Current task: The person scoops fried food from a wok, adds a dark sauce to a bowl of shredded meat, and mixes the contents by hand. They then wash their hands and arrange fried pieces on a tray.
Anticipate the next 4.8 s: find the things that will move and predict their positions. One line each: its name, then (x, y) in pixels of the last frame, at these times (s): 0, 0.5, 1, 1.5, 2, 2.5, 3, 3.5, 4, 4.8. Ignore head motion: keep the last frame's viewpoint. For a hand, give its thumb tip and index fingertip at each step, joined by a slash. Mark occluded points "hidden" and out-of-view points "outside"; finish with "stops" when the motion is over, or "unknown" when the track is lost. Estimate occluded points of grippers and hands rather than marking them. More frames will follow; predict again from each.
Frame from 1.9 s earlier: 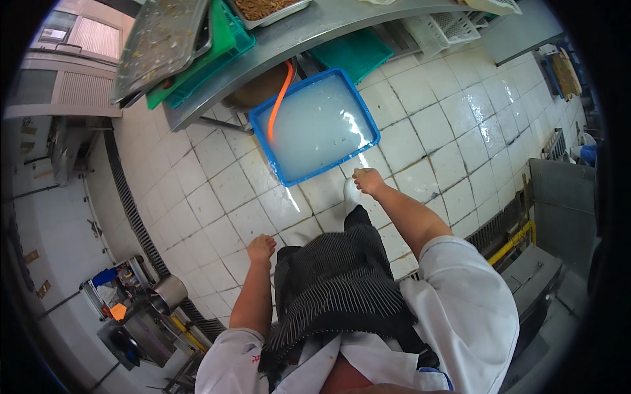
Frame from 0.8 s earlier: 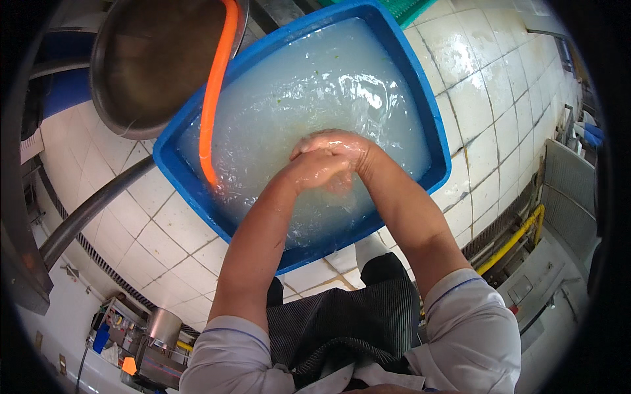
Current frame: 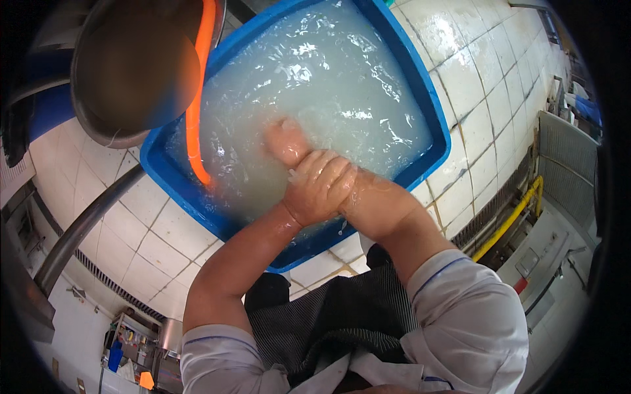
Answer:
left hand: (347, 189)/(351, 165) (319, 160)/(310, 152) (311, 120)/(313, 126) (298, 146)/(316, 155) unknown
right hand: (258, 138)/(262, 130) (281, 148)/(279, 140) (308, 143)/(296, 144) (292, 158)/(286, 149) (522, 369)/(508, 367) outside (273, 393)/(271, 390) outside (228, 388)/(222, 384) outside

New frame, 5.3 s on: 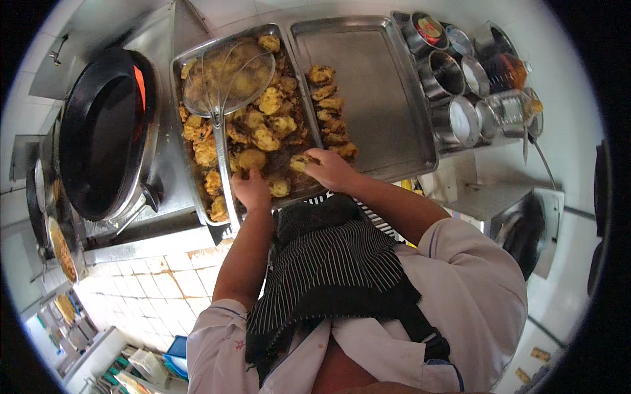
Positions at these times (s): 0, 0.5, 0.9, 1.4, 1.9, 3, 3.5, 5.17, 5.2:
round golden battered fritter: (302, 163) (332, 72) (319, 81) (320, 85) (320, 85) hidden hidden hidden hidden
round golden battered fritter: (251, 161) (270, 156) (282, 87) (318, 69) (319, 73) (320, 92) (320, 92) hidden hidden
round golden battered fritter: hidden hidden hidden hidden hidden (277, 129) (311, 70) hidden hidden
left hand: (253, 167)/(239, 169) (271, 165)/(260, 166) (281, 97)/(270, 97) (312, 66)/(307, 58) (308, 70)/(307, 61) (287, 147)/(286, 127) (307, 80)/(296, 70) (317, 59)/(312, 49) (312, 64)/(306, 52)
right hand: (306, 164)/(309, 161) (340, 63)/(335, 66) (320, 74)/(320, 70) (330, 93)/(323, 81) (327, 73)/(325, 58) (318, 73)/(315, 73) (319, 74)/(314, 69) (313, 56)/(310, 55) (313, 56)/(312, 56)

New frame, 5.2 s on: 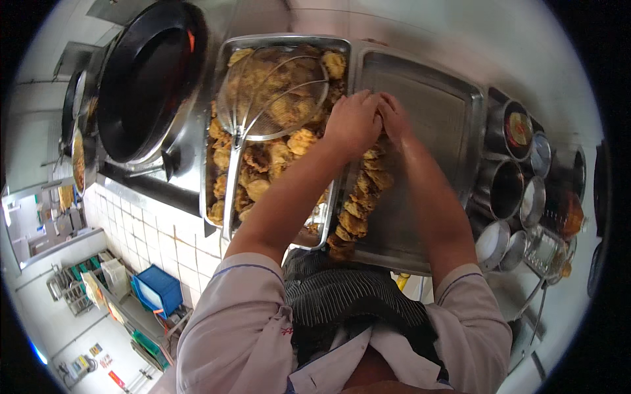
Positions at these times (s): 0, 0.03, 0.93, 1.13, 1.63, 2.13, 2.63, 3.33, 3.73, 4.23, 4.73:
wire mesh skimmer with long metal handle: (262, 107) (262, 107) (193, 120) (174, 140) (175, 147) (165, 161) stops
round golden battered fritter: hidden hidden hidden hidden hidden hidden (284, 129) (378, 92) (382, 94) (376, 90) (369, 87)
left hand: (375, 113)/(375, 98) (365, 118)/(365, 101) (200, 223)/(199, 214) (192, 233)/(195, 225) (187, 226)/(184, 226) (193, 203)/(173, 196) (306, 149)/(299, 133) (372, 85)/(378, 76) (371, 91)/(377, 80) (368, 96)/(374, 80) (302, 96)/(305, 79)
right hand: (377, 98)/(378, 91) (378, 98)/(379, 93) (388, 91)/(401, 93) (389, 93)/(401, 93) (391, 92)/(401, 92) (388, 95)/(393, 93) (380, 96)/(385, 95) (388, 107)/(380, 101) (381, 151)/(393, 135) (384, 84)/(383, 76) (380, 87)/(377, 82)

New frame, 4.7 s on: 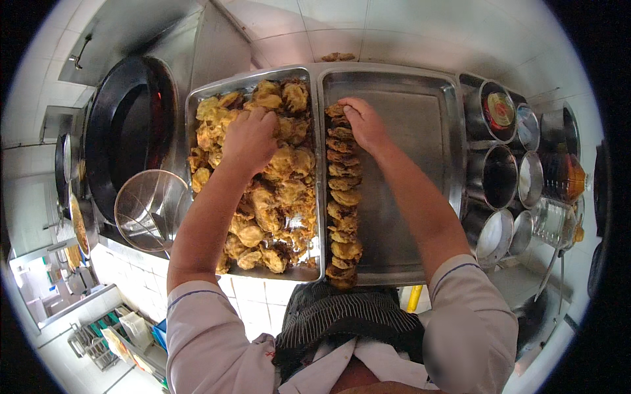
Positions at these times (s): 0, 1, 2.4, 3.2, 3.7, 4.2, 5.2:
round golden battered fritter: (258, 113) (348, 96) (339, 97) stops
round golden battered fritter: hidden hidden (335, 69) (342, 83) stops
left hand: (269, 138)/(269, 120) (343, 103)/(343, 95) (324, 84)/(326, 65) (282, 94)/(272, 80) (295, 107)/(283, 89) (212, 209)/(212, 203) (236, 228)/(240, 222)
right hand: (347, 108)/(344, 102) (347, 104)/(351, 85) (346, 97)/(359, 76) (351, 87)/(358, 75) (344, 86)/(356, 69) (339, 102)/(351, 81) (247, 216)/(263, 191)

